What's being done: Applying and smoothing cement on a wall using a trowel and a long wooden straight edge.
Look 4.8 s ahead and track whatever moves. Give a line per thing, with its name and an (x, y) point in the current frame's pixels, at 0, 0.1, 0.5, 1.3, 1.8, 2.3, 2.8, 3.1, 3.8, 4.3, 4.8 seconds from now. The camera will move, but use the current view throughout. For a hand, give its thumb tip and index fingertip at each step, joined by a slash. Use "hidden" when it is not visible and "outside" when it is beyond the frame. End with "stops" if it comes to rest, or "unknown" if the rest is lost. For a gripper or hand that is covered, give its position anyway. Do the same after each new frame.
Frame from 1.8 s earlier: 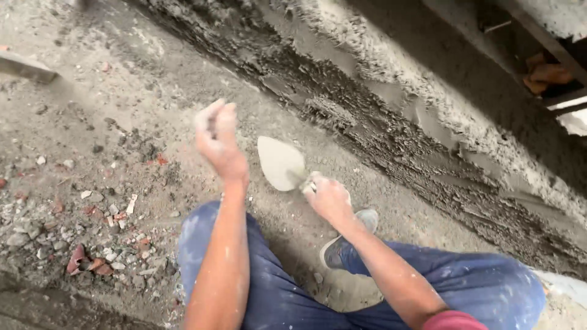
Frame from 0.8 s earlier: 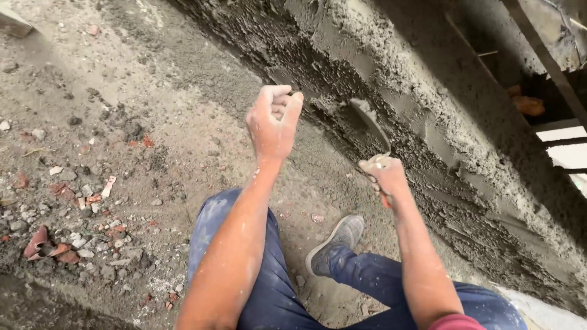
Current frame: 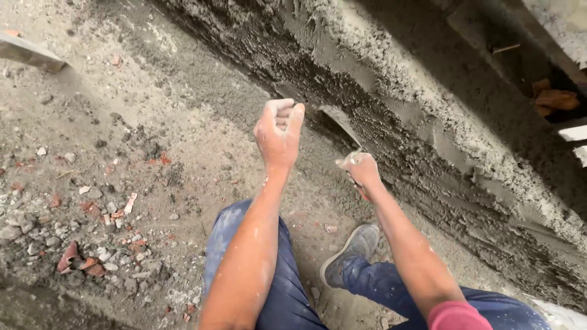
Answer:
pointed steel trowel with orange handle: (345, 130) (346, 121) (375, 127) (359, 113) (357, 151) (336, 156) (270, 130) (289, 146) (372, 191) (333, 258) (346, 175)
left hand: (301, 107)/(291, 103) (303, 108)/(293, 104) (301, 108)/(290, 105) (294, 110)/(290, 109) (293, 112)/(289, 111) (299, 105)/(295, 103) (314, 121)/(307, 118) (316, 120)/(309, 117) (307, 123)/(306, 122) (232, 124)/(238, 120) (237, 113)/(240, 111)
right hand: (336, 163)/(344, 168) (339, 161)/(347, 167) (353, 164)/(362, 173) (341, 153)/(350, 163) (349, 178)/(355, 185) (336, 179)/(345, 186) (273, 153)/(274, 155) (295, 165)/(297, 168) (382, 205)/(389, 205) (373, 247)/(371, 251) (357, 198)/(372, 194)

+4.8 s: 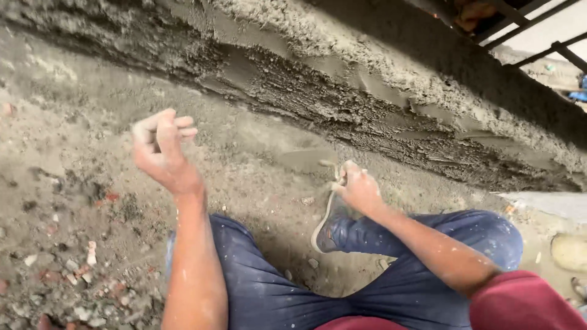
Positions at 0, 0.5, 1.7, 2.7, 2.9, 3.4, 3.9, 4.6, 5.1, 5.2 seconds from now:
pointed steel trowel with orange handle: (312, 162) (366, 128) (382, 102) (346, 114) (321, 129) (361, 111) (360, 127) (378, 124) (405, 113) (407, 112)
left hand: (164, 118)/(170, 113) (189, 103)/(194, 101) (194, 109)/(199, 109) (196, 93)/(201, 94) (204, 93)/(207, 93) (194, 93)/(197, 95) (205, 90)/(209, 91) (199, 90)/(203, 90) (206, 94)/(210, 95) (206, 93)/(211, 94)
right hand: (327, 185)/(342, 177) (364, 155)/(376, 165) (374, 144)/(394, 154) (338, 150)/(351, 154) (324, 154)/(339, 158) (353, 149)/(366, 152) (364, 153)/(379, 158) (389, 156)/(400, 153) (406, 153)/(423, 157) (404, 153)/(420, 155)

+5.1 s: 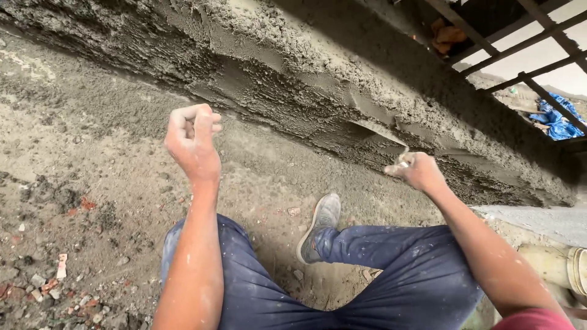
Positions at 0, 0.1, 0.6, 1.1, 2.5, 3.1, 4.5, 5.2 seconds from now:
pointed steel trowel with orange handle: (383, 135) (386, 134) (333, 116) (313, 152) (322, 179) (13, 233) (179, 15) (243, 15)
left hand: (202, 109)/(205, 110) (202, 108)/(206, 109) (212, 112)/(215, 113) (202, 112)/(205, 111) (279, 132)/(276, 131) outside/(375, 299) (348, 219)/(329, 208) (333, 192)/(317, 184)
right hand: (385, 172)/(400, 176) (383, 171)/(397, 174) (341, 153)/(351, 157) (330, 178)/(338, 174) (333, 194)/(340, 188) (91, 226)/(90, 203) (150, 61)/(169, 70) (242, 68)/(249, 75)

